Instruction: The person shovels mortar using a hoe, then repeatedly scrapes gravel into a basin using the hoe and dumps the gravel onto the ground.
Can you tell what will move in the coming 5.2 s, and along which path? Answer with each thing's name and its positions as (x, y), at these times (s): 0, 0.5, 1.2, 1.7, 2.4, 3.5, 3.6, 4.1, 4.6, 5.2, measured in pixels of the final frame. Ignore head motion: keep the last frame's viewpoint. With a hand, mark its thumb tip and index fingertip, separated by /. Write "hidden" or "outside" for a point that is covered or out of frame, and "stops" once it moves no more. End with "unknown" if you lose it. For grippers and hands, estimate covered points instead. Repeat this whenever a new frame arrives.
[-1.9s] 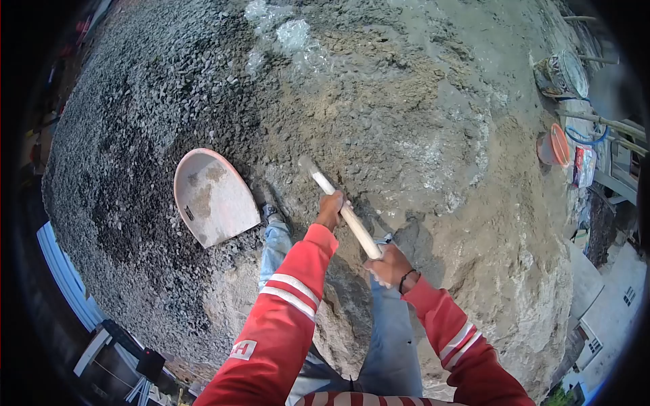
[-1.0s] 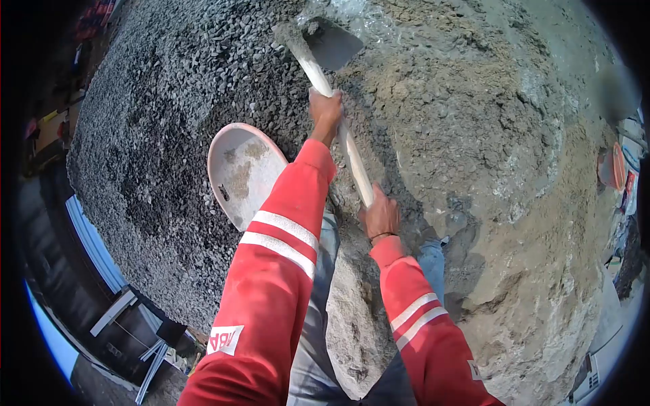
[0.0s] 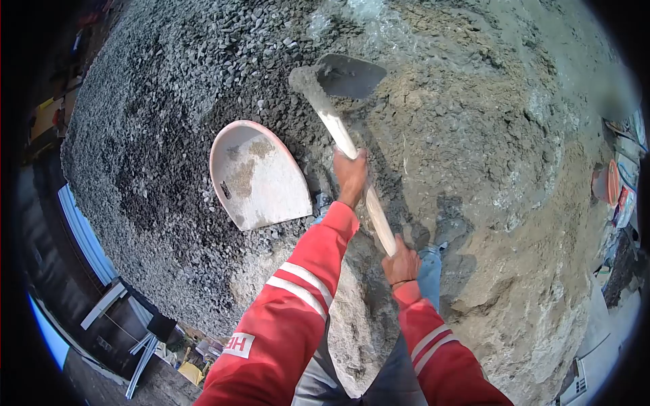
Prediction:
hoe with wooden handle: (347, 147) (361, 132) (396, 245) (461, 273) (363, 158) (336, 148) (342, 147) (369, 232) (402, 271) (445, 249)
left hand: (360, 148)/(349, 144) (377, 133)/(356, 128) (400, 241)/(391, 240) (451, 231)/(447, 236) (366, 132)/(358, 133) (343, 126)/(328, 122) (349, 131)/(333, 126) (373, 224)/(365, 217) (402, 245)/(398, 243) (445, 221)/(445, 221)
right hand: (387, 254)/(397, 232) (381, 237)/(389, 221) (388, 325)/(388, 323) (490, 366)/(495, 351) (389, 277)/(397, 260) (340, 239)/(346, 227) (336, 248)/(343, 236) (354, 317)/(358, 308) (412, 351)/(414, 348) (494, 315)/(498, 307)

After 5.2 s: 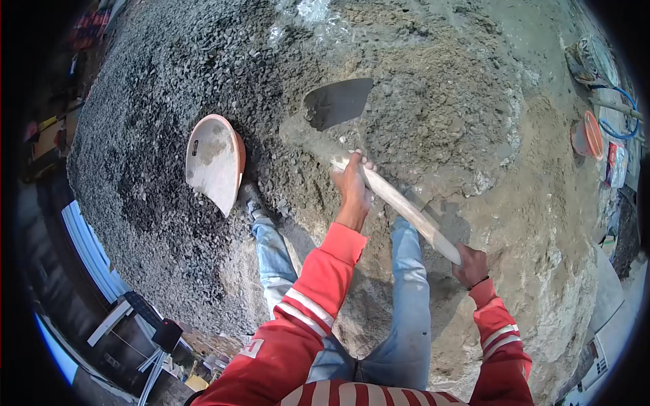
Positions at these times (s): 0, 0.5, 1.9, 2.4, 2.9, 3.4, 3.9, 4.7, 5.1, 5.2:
hoe with wooden handle: (371, 180) (326, 191) (436, 132) (400, 108) (406, 100) outside outside (100, 47) (90, 56) (87, 64)
pink plastic scoop basin: (215, 162) (215, 162) (215, 162) (211, 160) (184, 199) (208, 256) (233, 238) (199, 198) (169, 192) (173, 193)
left hand: (358, 149)/(360, 150) (338, 191)/(327, 189) (349, 111)/(353, 114) (234, 148)/(238, 153) (174, 238)/(181, 237) (194, 302)/(207, 303) (216, 288)/(229, 284) (145, 233)/(158, 234) (99, 219)/(111, 219) (100, 219)/(114, 217)
right hand: (457, 259)/(457, 249) (352, 268)/(358, 252) (534, 241)/(538, 235) (467, 209)/(477, 183) (442, 140)/(446, 136) (419, 11)/(427, 4) outside (100, 30)/(103, 24) (89, 40)/(91, 34) (84, 46)/(86, 41)

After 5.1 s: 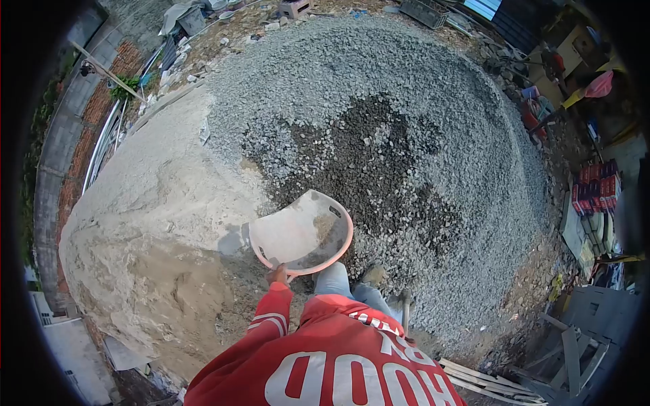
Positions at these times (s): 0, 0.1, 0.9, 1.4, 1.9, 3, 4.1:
hoe with wooden handle: (406, 315) (412, 306) (433, 221) (440, 173) (400, 10) (351, 67) (380, 51)
pink plastic scoop basin: (302, 234) (300, 235) (339, 169) (357, 141) stops
left hand: (284, 260)/(279, 262) (283, 261)/(279, 263) (315, 170)/(311, 174) (369, 115)/(367, 120) (413, 42)/(407, 45) (347, 98)/(345, 103) (377, 78)/(374, 81)
right hand: (407, 331)/(408, 335) (415, 324)/(416, 328) (423, 242)/(425, 246) (444, 187)/(446, 189) (400, 24)/(402, 26) (345, 74)/(349, 77) (378, 54)/(383, 55)

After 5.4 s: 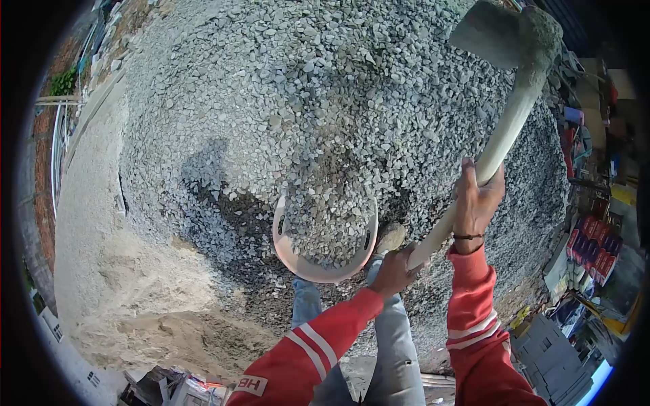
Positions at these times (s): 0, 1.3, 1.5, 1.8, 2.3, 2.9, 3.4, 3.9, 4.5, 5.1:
hoe with wooden handle: (500, 142) (346, 249) (336, 273) (390, 180) (311, 121) (308, 244) (392, 287) (403, 254) (352, 285) (383, 215)
left hand: (421, 261)/(414, 245) (292, 314)/(286, 308) (280, 337)/(276, 331) (330, 295)/(326, 282) (319, 218)/(318, 221) (300, 326)/(298, 328) (327, 345)/(323, 335) (348, 305)/(342, 298) (292, 320)/(291, 319) (279, 225)/(270, 229)
right hand: (464, 159)/(474, 158) (330, 251)/(342, 251) (311, 282)/(317, 281) (336, 217)/(345, 216) (299, 123)/(314, 117) (296, 260)/(308, 255) (362, 295)/(369, 296) (397, 243)/(397, 246) (342, 297)/(346, 295) (378, 234)/(374, 238)

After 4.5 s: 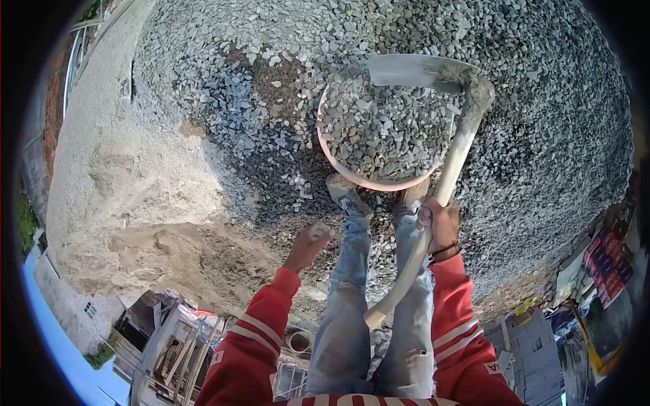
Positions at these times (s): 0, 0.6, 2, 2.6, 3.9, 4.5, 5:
hoe with wooden handle: (448, 178) (495, 104) stops
pink plastic scoop basin: (385, 130) (383, 130) (369, 196) outside (230, 331) (226, 337) (199, 318)
left hand: (331, 230)/(328, 230) (334, 97)/(316, 108) (297, 225)/(314, 227) outside (255, 351)/(263, 344) (246, 365)/(246, 361) (221, 345)/(223, 340)
right hand: (427, 195)/(432, 194) (451, 143)/(442, 149) (456, 182)/(454, 168) outside (212, 346)/(206, 337) (207, 342)/(205, 334) (182, 323)/(179, 317)

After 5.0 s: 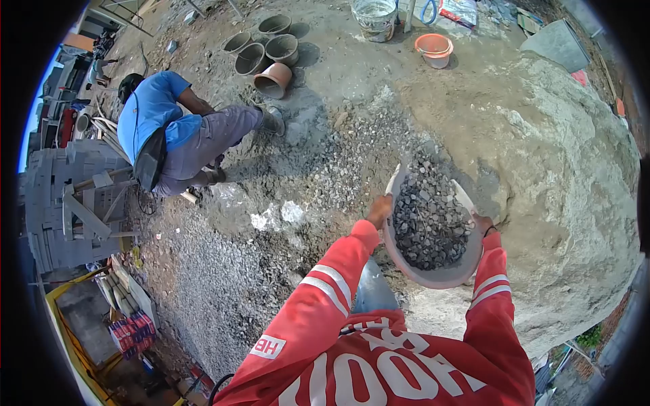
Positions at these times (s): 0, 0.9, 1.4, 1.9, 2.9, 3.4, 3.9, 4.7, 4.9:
hoe with wooden handle: (294, 391) (294, 391) (294, 391) (294, 391) (289, 393) (312, 403) (364, 393) (344, 382) outside
pink plastic scoop basin: (433, 225) (401, 242) (376, 269) (352, 358) (345, 328) (349, 334) stops
left hand: (388, 191)/(386, 202) (353, 211)/(355, 218) (336, 262)/(341, 252) (332, 364)/(351, 353) (351, 332)/(362, 328) (327, 404)/(330, 397) (354, 389)/(358, 383) (335, 383)/(337, 379) outside
right hand: (468, 209)/(470, 220) (446, 224)/(444, 232) (428, 295)/(429, 293) (343, 404)/(345, 399) (299, 392)/(295, 398) outside (370, 396)/(367, 397) (351, 389)/(348, 389) outside

